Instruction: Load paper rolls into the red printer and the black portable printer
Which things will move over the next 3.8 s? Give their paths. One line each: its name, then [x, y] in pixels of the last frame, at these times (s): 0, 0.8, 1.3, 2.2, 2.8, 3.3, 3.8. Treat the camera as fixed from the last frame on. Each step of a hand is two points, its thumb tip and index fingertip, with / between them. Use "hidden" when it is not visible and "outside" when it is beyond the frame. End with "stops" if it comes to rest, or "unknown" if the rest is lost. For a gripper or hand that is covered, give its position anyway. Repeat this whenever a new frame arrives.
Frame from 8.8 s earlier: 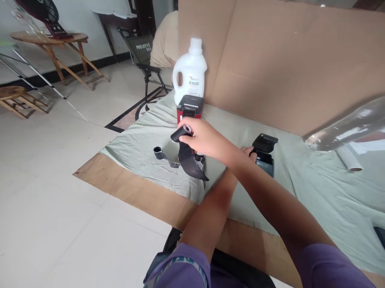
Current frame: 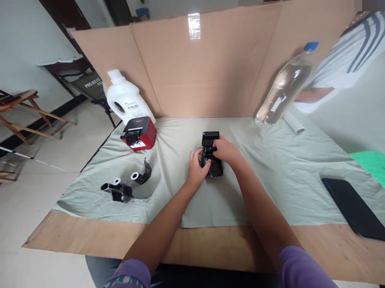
left hand: [208, 160]/[204, 150] [207, 160]/[206, 152] [209, 169]/[196, 157] [211, 179]/[216, 177] [213, 178]/[215, 174] [210, 172]/[211, 162] [206, 166]/[209, 156]
right hand: [217, 152]/[213, 148] [213, 151]/[209, 150] [214, 138]/[213, 130] [216, 154]/[213, 146] [214, 157]/[210, 147] [220, 156]/[212, 147] [218, 156]/[210, 146]

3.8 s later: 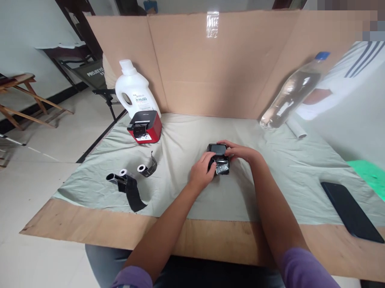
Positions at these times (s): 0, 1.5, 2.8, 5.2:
black portable printer: [219, 158] [288, 141] [288, 141] [285, 140]
red printer with black lid: [146, 127] [146, 127] [146, 127] [214, 145]
right hand: [226, 155]/[217, 145] [283, 152]/[292, 142] [275, 148]/[285, 142] [212, 163]/[225, 142]

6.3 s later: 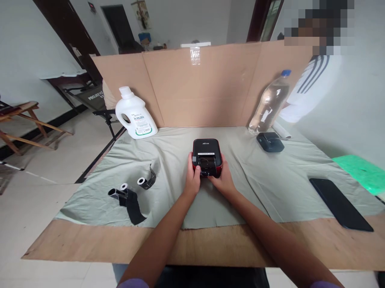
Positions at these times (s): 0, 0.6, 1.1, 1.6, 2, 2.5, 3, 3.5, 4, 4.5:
left hand: [198, 164]/[190, 152] [194, 163]/[192, 154] [190, 164]/[191, 158] [190, 165]/[196, 159] [187, 161]/[190, 158] [188, 161]/[190, 160] [187, 161]/[192, 161] [191, 163]/[197, 159] stops
right hand: [207, 173]/[220, 153] [207, 173]/[220, 152] [206, 173]/[219, 153] [207, 173]/[220, 152] [208, 172]/[218, 153] [208, 173]/[218, 154] [209, 173]/[218, 154] [209, 173]/[219, 153] [209, 173]/[220, 152] [222, 162]/[226, 148]

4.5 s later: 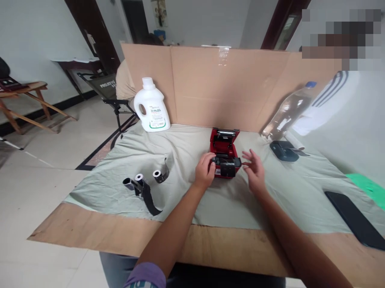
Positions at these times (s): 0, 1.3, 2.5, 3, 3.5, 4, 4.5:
black paper roll with long wide tail: [140, 180] [140, 180] [138, 169] [221, 133] [225, 138] [223, 153] [222, 148]
black paper roll with white core: hidden [153, 156] hidden [150, 163] stops
right hand: [242, 164]/[246, 150] [160, 157]/[151, 152] [143, 170]/[139, 171] [225, 141]/[227, 134] [229, 142]/[231, 139] [229, 150]/[225, 151] [229, 146]/[228, 150]

